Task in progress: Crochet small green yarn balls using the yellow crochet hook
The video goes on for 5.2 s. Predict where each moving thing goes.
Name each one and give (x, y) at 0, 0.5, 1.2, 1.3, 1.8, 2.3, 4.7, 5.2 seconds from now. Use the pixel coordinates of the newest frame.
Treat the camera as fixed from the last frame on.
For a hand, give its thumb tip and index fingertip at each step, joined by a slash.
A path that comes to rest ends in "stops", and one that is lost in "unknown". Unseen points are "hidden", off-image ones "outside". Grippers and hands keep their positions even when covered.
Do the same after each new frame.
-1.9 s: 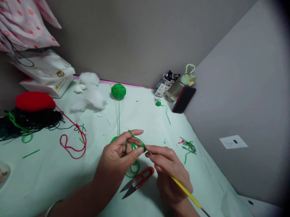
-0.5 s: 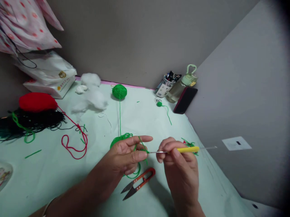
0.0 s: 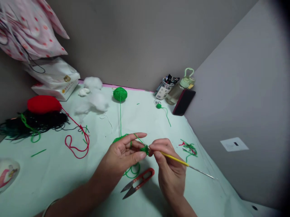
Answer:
yellow crochet hook: (174, 159) (168, 164) (161, 161) (159, 161) (147, 162) (145, 165) (130, 167) (139, 170)
small green crochet piece with yarn: (145, 149) (141, 160) (138, 161) (135, 158) (126, 156) (124, 162) (120, 156) (123, 161)
left hand: (148, 153)/(146, 135) (144, 167)/(143, 144) (138, 165)/(136, 166) (140, 159)/(138, 159) (128, 155)/(128, 146) (124, 159)/(128, 147) unknown
right hand: (155, 150)/(149, 148) (144, 161)/(146, 159) (141, 164)/(143, 157) (140, 164)/(142, 158) (131, 162)/(132, 159) (126, 167)/(130, 160) (122, 167)/(125, 165) (123, 173)/(128, 165)

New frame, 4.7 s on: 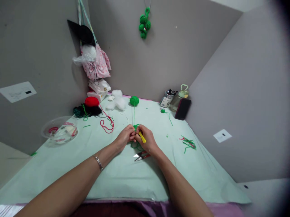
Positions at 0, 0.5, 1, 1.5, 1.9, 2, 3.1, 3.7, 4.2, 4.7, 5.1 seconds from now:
yellow crochet hook: (142, 137) (148, 134) (146, 136) (149, 134) (149, 133) (149, 133) (146, 136) (134, 134) (131, 132) (131, 131) (129, 137)
right hand: (136, 136)/(138, 135) (138, 133)/(141, 133) (138, 134)/(140, 133) (141, 132)/(143, 132) (140, 131)/(142, 131) (139, 131)/(142, 131) (139, 136)/(141, 135) (142, 132)/(138, 121) (142, 130)/(139, 126) (139, 131)/(138, 134) (140, 129)/(140, 133)

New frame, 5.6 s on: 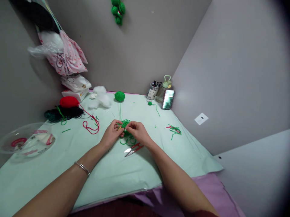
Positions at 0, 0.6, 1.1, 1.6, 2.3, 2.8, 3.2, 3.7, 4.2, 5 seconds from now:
yellow crochet hook: (118, 129) (117, 137) (116, 136) (121, 133) (122, 135) (121, 135) stops

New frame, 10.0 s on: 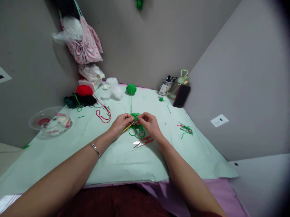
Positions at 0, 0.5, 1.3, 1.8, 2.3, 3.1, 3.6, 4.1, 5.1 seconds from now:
yellow crochet hook: (126, 128) (126, 129) (126, 131) (126, 131) (130, 136) (125, 133) hidden hidden hidden
red-handled thread snips: (144, 142) (144, 142) (144, 142) (144, 142) (144, 142) (144, 142) (141, 137) (148, 114) (150, 113)
right hand: (138, 119)/(138, 120) (138, 120)/(138, 120) (138, 120)/(138, 120) (137, 119)/(139, 120) (137, 119)/(138, 120) (142, 121)/(142, 122) (145, 141)/(144, 139) (146, 112)/(141, 115) (146, 113)/(145, 112)

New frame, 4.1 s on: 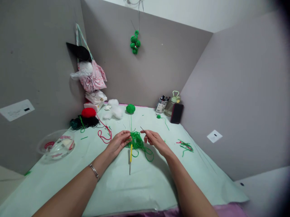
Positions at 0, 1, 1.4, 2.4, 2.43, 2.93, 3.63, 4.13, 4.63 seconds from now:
yellow crochet hook: hidden hidden (133, 156) (150, 134) (150, 134) (150, 134) (150, 135) (150, 134) (148, 135)
red-handled thread snips: (146, 134) (149, 133) (159, 135) stops
right hand: (145, 132)/(140, 135) (145, 132)/(144, 131) (139, 145)/(132, 145) (141, 134)/(139, 135) (141, 134)/(139, 135) (141, 134)/(139, 135) (141, 134)/(139, 134) (141, 134)/(139, 134) (137, 138)/(139, 136)

